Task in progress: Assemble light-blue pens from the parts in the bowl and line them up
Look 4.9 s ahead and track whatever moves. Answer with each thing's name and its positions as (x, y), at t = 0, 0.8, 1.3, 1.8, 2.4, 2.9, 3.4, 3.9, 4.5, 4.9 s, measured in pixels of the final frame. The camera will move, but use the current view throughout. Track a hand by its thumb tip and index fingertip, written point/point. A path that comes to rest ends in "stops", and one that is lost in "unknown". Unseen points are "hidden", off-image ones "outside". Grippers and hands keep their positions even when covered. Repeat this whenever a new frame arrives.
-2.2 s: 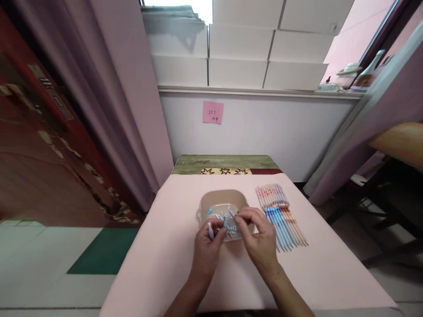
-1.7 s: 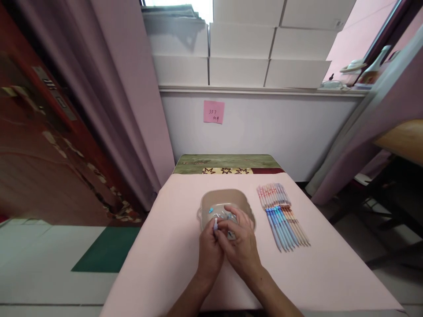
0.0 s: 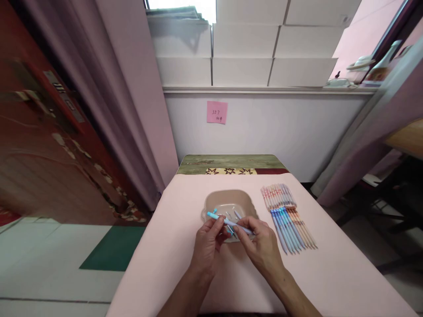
light-blue pen (lower barrel with refill): (239, 227) (235, 228) (236, 228) (231, 233) (230, 233) (264, 218) (255, 224) (243, 223) (238, 227) (245, 229)
light-blue upper pen barrel: (214, 216) (214, 216) (216, 215) (215, 216) (217, 217) (263, 200) (250, 205) (237, 211) (233, 215) (239, 217)
small blue pen end cap: (215, 210) (215, 210) (215, 210) (215, 210) (215, 210) (215, 210) (222, 206) (231, 201) (229, 206) (236, 210)
left hand: (224, 219)/(225, 217) (224, 221)/(224, 219) (225, 221)/(225, 219) (224, 224)/(225, 226) (227, 227)/(226, 228) (212, 202)/(213, 203) (223, 206)/(226, 208) (232, 203)/(231, 199) (231, 208)/(230, 205) (238, 210)/(237, 207)
right hand: (237, 227)/(239, 232) (236, 231)/(239, 235) (238, 233)/(239, 235) (230, 239)/(235, 235) (229, 241)/(230, 239) (265, 221)/(264, 217) (257, 227)/(254, 227) (250, 237)/(246, 235) (244, 239)/(241, 238) (251, 244)/(250, 243)

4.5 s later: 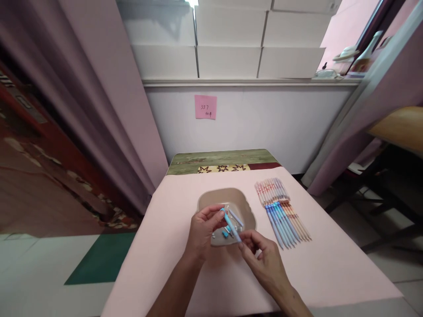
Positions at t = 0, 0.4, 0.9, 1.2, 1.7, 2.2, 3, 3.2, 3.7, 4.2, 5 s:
light-blue pen (lower barrel with refill): (234, 232) (241, 233) (270, 220) (269, 216) (273, 227) (273, 227) hidden hidden hidden hidden hidden
light-blue upper pen barrel: (227, 219) (234, 220) (266, 209) (267, 209) (268, 213) (268, 213) hidden hidden hidden hidden hidden
small blue pen end cap: (223, 210) (231, 213) (264, 205) (265, 204) (267, 207) (267, 207) hidden hidden hidden hidden hidden
light-blue upper pen barrel: (224, 223) (224, 223) (224, 223) (224, 223) (224, 223) (224, 223) (224, 223) (224, 223) (226, 214) (229, 206) (193, 215)
left hand: (225, 212)/(224, 207) (232, 213)/(231, 209) (228, 229)/(227, 226) (218, 243)/(217, 238) (196, 274)/(194, 262) (200, 275)/(197, 263) (209, 207)/(204, 207) (199, 204)/(195, 204) (194, 198)/(192, 196) (221, 192)/(223, 194) (190, 192)/(187, 190)
right hand: (241, 244)/(238, 242) (248, 247)/(247, 247) (277, 232)/(274, 232) (275, 228)/(275, 231) (295, 225)/(295, 229) (301, 231)/(299, 235) (251, 202)/(250, 201) (249, 191)/(248, 190) (227, 206)/(228, 205) (224, 190)/(224, 192) (235, 201)/(233, 202)

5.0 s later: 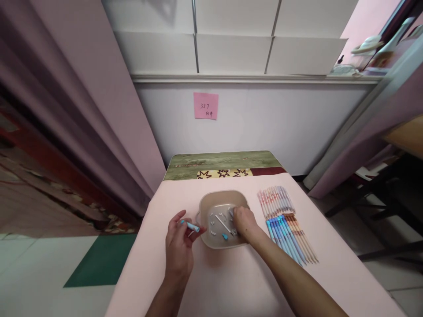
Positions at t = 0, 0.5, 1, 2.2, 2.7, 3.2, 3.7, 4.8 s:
light-blue upper pen barrel: (192, 226) (200, 223) (203, 223) (197, 222) (203, 226) (210, 227) (211, 226) (195, 218)
pale lavender-blue lower pen barrel: (231, 213) (234, 216) (237, 219) (210, 212) (217, 217) (222, 219) (224, 219) (232, 209)
white pen refill: (223, 224) (220, 221) (234, 201) (255, 197) (242, 205) (237, 209) (236, 210) (229, 208)
left hand: (188, 219)/(185, 212) (202, 221)/(197, 216) (202, 221)/(200, 219) (204, 214)/(202, 217) (211, 218)/(208, 221) (216, 221)/(215, 222) (215, 221)/(217, 220) (194, 220)/(195, 217)
right hand: (238, 217)/(235, 216) (228, 228)/(227, 225) (238, 207)/(238, 207) (244, 198)/(238, 200) (235, 205)/(226, 208) (228, 213)/(218, 210) (231, 214)/(228, 211) (235, 214)/(234, 213)

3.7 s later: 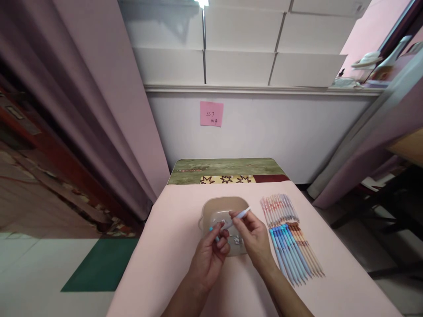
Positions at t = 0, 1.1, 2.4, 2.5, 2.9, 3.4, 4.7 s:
light-blue upper pen barrel: (213, 232) (197, 224) (202, 227) (199, 225) (208, 227) (196, 229) (196, 228)
pale lavender-blue lower pen barrel: (227, 225) (235, 216) hidden hidden hidden hidden (232, 225)
left hand: (219, 226)/(221, 225) (198, 224)/(199, 221) (200, 228)/(200, 224) (199, 226)/(201, 221) (207, 228)/(209, 223) (196, 230)/(197, 227) (194, 229)/(195, 226)
right hand: (235, 219)/(232, 216) (238, 220)/(237, 220) (230, 217)/(226, 213) (232, 215)/(230, 213) (232, 220)/(230, 218) (224, 224)/(219, 223) (229, 207)/(226, 207)

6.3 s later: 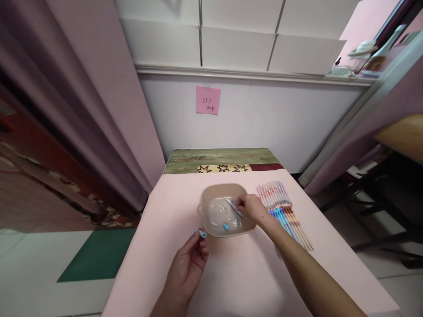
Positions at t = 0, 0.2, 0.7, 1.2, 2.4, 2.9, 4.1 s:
light-blue upper pen barrel: (202, 233) (201, 236) (197, 227) (209, 207) (219, 220) (205, 216) (190, 218)
left hand: (200, 236)/(200, 230) (200, 238)/(201, 233) (197, 229)/(197, 225) (215, 210)/(209, 205) (216, 221)/(217, 217) (203, 217)/(203, 213) (189, 220)/(188, 217)
right hand: (242, 207)/(239, 207) (239, 215)/(236, 214) (234, 214)/(232, 214) (233, 208)/(232, 206) (237, 220)/(234, 213) (247, 205)/(246, 202) (224, 211)/(222, 211)

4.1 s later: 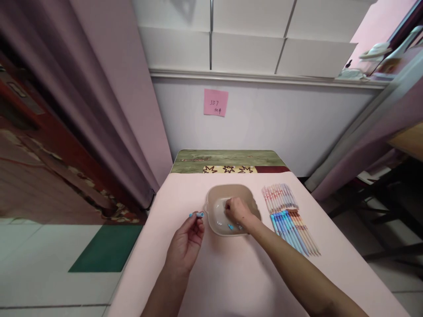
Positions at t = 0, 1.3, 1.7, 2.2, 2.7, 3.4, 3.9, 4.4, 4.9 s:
light-blue upper pen barrel: (197, 215) (226, 229) (237, 239) (236, 244) (221, 234) (213, 234) (221, 238) (234, 239) (239, 243)
pale lavender-blue lower pen barrel: (239, 206) (239, 206) (239, 206) (239, 206) (242, 212) (238, 228) (248, 251) (264, 259) (273, 264)
white pen refill: (237, 205) (237, 205) (237, 205) (237, 205) (239, 207) (234, 221) (238, 243) (251, 249) (258, 252)
left hand: (196, 217)/(195, 214) (224, 231)/(224, 228) (233, 239)/(233, 237) (236, 245)/(235, 243) (219, 236)/(219, 234) (212, 235)/(212, 234) (228, 240)/(224, 238) (246, 245)/(242, 242) (253, 247)/(247, 245)
right hand: (229, 211)/(227, 211) (243, 231)/(244, 219) (245, 245)/(246, 243) (244, 250)/(245, 249) (246, 209)/(245, 210) (241, 236)/(243, 236) (254, 257)/(248, 249) (268, 266)/(262, 259) (278, 270)/(274, 265)

